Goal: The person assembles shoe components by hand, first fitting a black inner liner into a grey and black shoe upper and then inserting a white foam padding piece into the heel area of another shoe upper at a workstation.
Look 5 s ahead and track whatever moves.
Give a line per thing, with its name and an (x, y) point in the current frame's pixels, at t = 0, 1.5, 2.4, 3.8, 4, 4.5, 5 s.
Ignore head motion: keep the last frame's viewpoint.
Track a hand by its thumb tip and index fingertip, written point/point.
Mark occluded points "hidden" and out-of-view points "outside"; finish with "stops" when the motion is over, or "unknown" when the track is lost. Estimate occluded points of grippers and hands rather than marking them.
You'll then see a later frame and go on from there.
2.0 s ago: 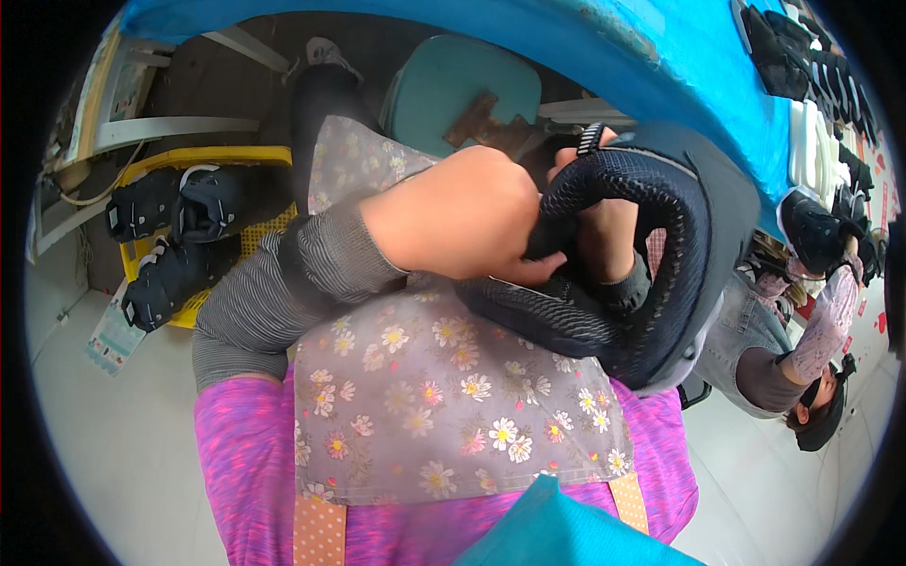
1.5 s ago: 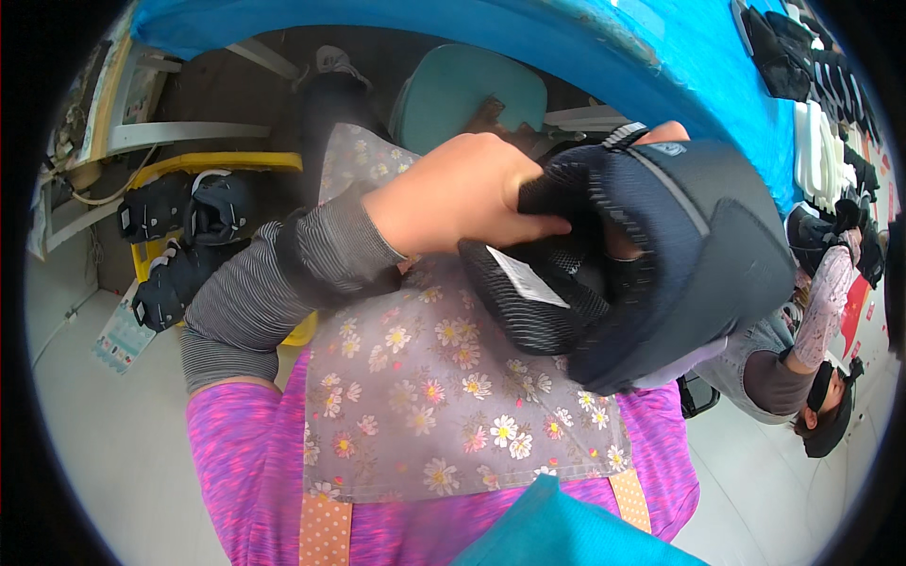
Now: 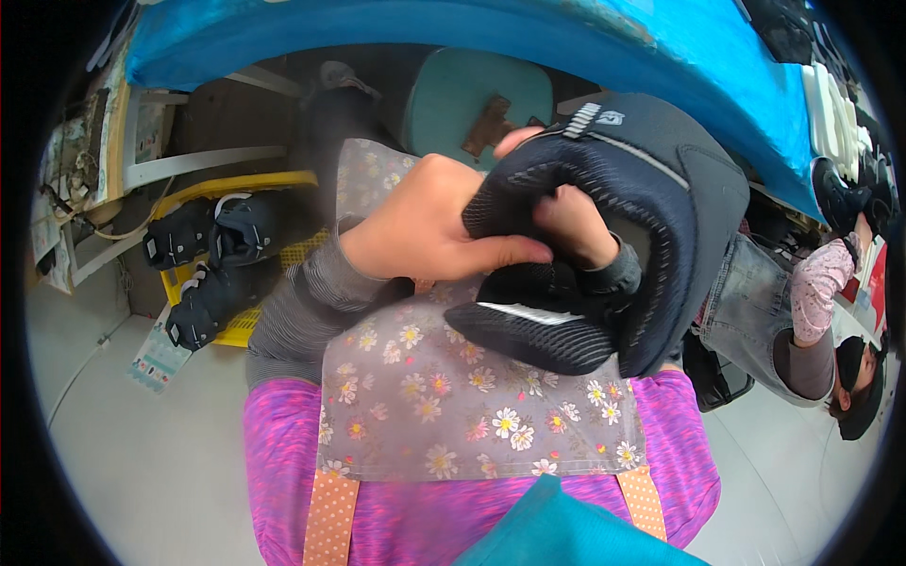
black padded shoe upper with liner: (630, 226) (623, 184) (639, 249) (495, 60) outside outside (607, 13)
left hand: (534, 251)/(531, 226) (575, 224)/(536, 205) (554, 197)/(525, 201) (425, 110)/(455, 71) (372, 62)/(492, 35) (516, 106)/(498, 14) (384, 17)/outside
right hand: (508, 182)/(517, 161) (569, 139)/(564, 105) (607, 115)/(605, 107) (559, 77)/(534, 73) (576, 46)/(565, 35) (566, 49)/(593, 44) (583, 105)/(551, 30)

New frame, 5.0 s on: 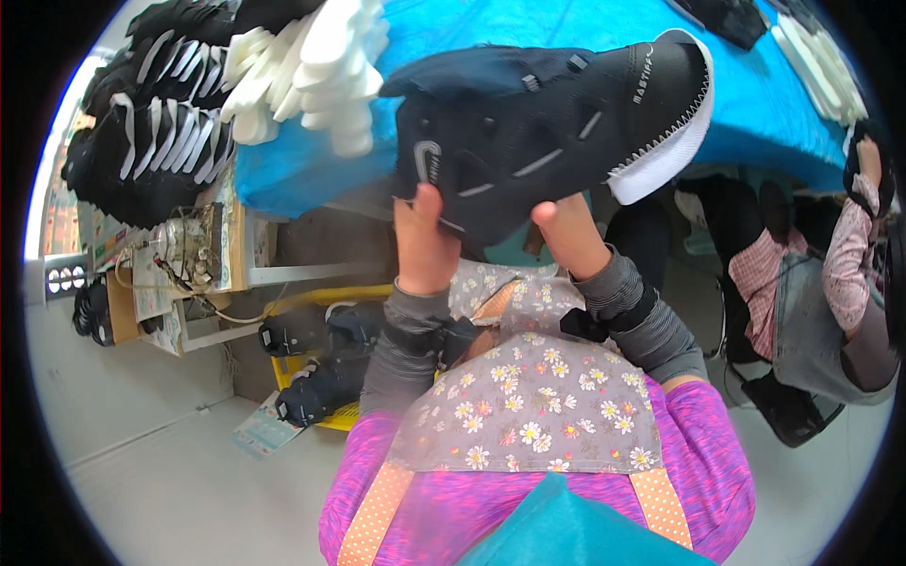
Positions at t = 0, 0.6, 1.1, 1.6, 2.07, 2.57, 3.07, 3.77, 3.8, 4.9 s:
black padded shoe upper with liner: (538, 127) (526, 142) (463, 166) (410, 262) (315, 393) (398, 381) hidden hidden hidden hidden
left hand: (408, 187)/(437, 151) (487, 200)/(447, 165) (446, 231)/(409, 204) (402, 364)/(377, 327) (340, 408)/(335, 416) (409, 387)/(404, 398) (345, 340)/(340, 342) (435, 78)/(426, 66) (433, 81)/(422, 67) (437, 83)/(417, 67)
right hand: (532, 206)/(517, 153) (544, 177)/(534, 158) (505, 174)/(491, 156) (474, 302)/(460, 269) (497, 276)/(479, 256) (517, 280)/(504, 257) (511, 243)/(505, 228) (504, 77)/(507, 73) (504, 58)/(507, 54) outside

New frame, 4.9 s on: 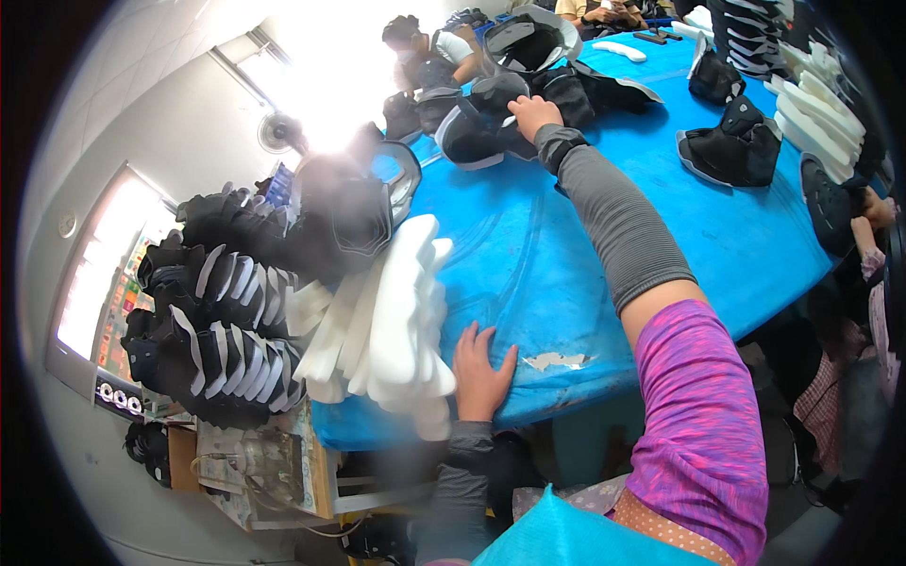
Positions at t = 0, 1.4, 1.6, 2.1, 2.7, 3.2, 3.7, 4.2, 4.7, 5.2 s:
black shoe upper with grey lining: (486, 125) (570, 248) (568, 247) (577, 239) (536, 231) (525, 250) (551, 260) (513, 107) (565, 303) (541, 267)
black shoe upper with grey lining: (527, 42) (527, 42) (527, 42) (562, 108) (662, 151) (750, 209) (687, 231) (698, 87) (764, 179) (778, 244)
left hand: (513, 350)/(491, 332) (500, 315)/(483, 299) (529, 296)/(505, 285) (548, 298)/(531, 290) (526, 301)/(507, 294) (476, 307)/(470, 291) (519, 301)/(495, 296) (476, 141)/(455, 115) (486, 321)/(478, 305) (452, 320)/(439, 319)
right hand: (518, 113)/(514, 110) (651, 245)/(649, 207) (653, 233)/(644, 219) (550, 82)/(558, 85) unknown

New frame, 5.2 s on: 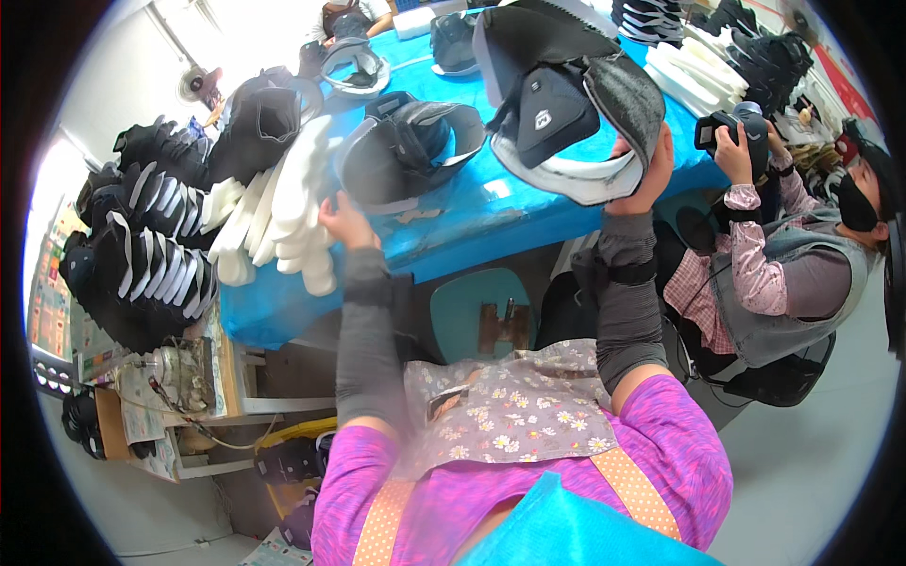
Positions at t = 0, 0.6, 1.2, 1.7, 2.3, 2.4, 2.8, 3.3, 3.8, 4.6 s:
black shoe upper with grey lining: (408, 149) (385, 131) stops
black shoe upper with grey lining: (573, 99) (541, 187) (507, 196) (486, 187) (486, 184) (479, 186) (475, 186) (486, 182) stops
white foam padding strip: hidden hidden hidden hidden hidden hidden (296, 169) (312, 163) (314, 164) (454, 236)
left hand: (337, 191)/(328, 197) (472, 220)/(472, 186) (468, 166)/(457, 137) (444, 156)/(431, 136) (407, 174)/(399, 156) (377, 181)/(379, 165) (287, 187)/(263, 204) (312, 217)/(294, 201) (324, 231)/(308, 215) (366, 276)/(329, 245)
right hand: (663, 128)/(645, 120) (575, 264)/(577, 259) (500, 168)/(505, 146) (505, 140)/(499, 139) (514, 145)/(513, 146) (514, 145)/(510, 152) (529, 155)/(521, 149) (334, 238)/(325, 211) (331, 180)/(334, 174) (554, 217)/(553, 189)

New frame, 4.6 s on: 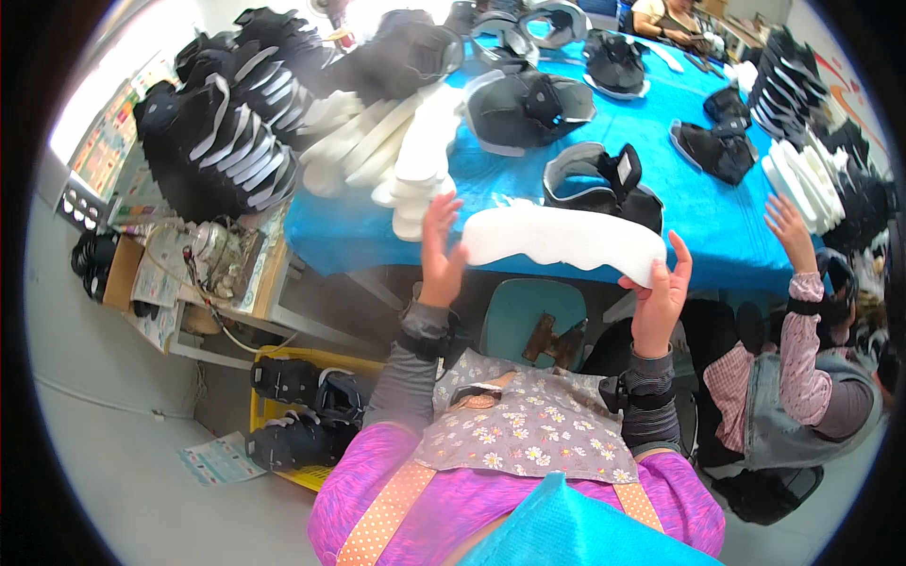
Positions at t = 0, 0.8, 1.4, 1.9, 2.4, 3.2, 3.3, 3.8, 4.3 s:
white foam padding strip: (563, 238) (516, 301) (568, 310) (667, 259) (679, 262) (682, 256) (677, 253) (680, 252) (685, 245)
small stack of black shoe uppers: hidden hidden hidden hidden hidden (333, 29) (325, 31) (297, 24) (143, 71)
nested stack of black shoe uppers: (396, 59) (396, 59) (396, 59) (392, 44) (385, 49) (379, 61) (372, 63) (360, 64) (360, 64)
left hand: (469, 239)/(441, 195) (464, 250)/(453, 216) (544, 293)/(562, 279) (434, 71)/(443, 55) (378, 26)/(362, 17) (360, 49)/(339, 36) (360, 54)/(339, 43) (330, 46)/(320, 35) (127, 90)/(116, 82)
right hand: (661, 258)/(667, 232) (574, 331)/(569, 307) (594, 318)/(594, 286) (693, 278)/(690, 272) (705, 273)/(704, 268) (710, 263)/(706, 258) (706, 260)/(702, 255) (707, 261)/(704, 257) (709, 246)/(710, 244)

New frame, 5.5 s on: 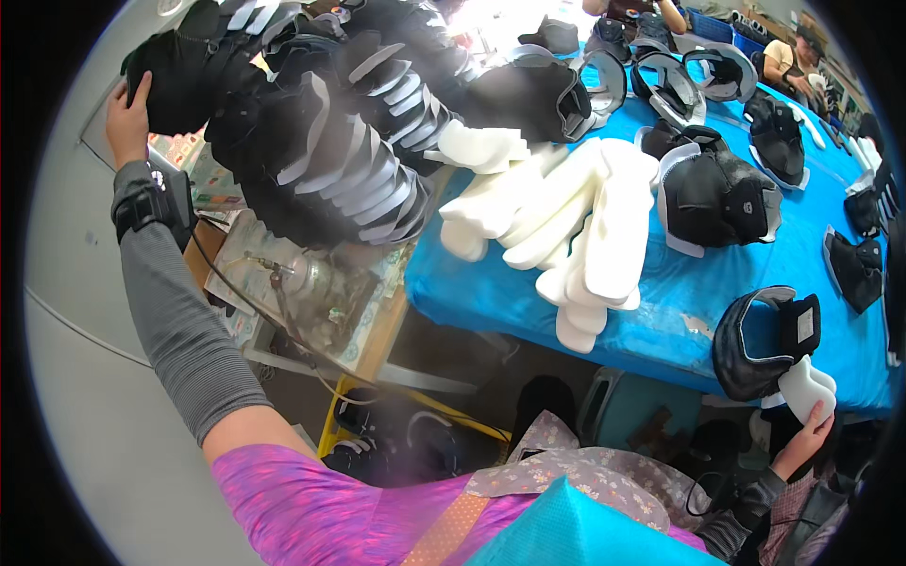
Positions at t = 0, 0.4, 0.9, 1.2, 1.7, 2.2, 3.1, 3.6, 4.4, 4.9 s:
white foam padding strip: (807, 391) (805, 395) (803, 399) (802, 397) (803, 392) (804, 398) (817, 396) (796, 410) (751, 501) (736, 495)
small stack of black shoe uppers: (198, 68) (244, 54) stops
nested stack of black shoe uppers: (527, 99) (527, 99) (527, 99) (527, 99) (530, 91) (475, 80) (484, 88) (549, 110) stops
left hand: (151, 72)/(139, 75) (236, 57)/(207, 38) (258, 71)/(241, 45) (270, 56)/(247, 35) (550, 131)/(563, 122) (446, 72)/(435, 58) (463, 86)/(432, 52) (670, 460)/(698, 363) (759, 491)/(774, 456) (746, 492)/(759, 459)

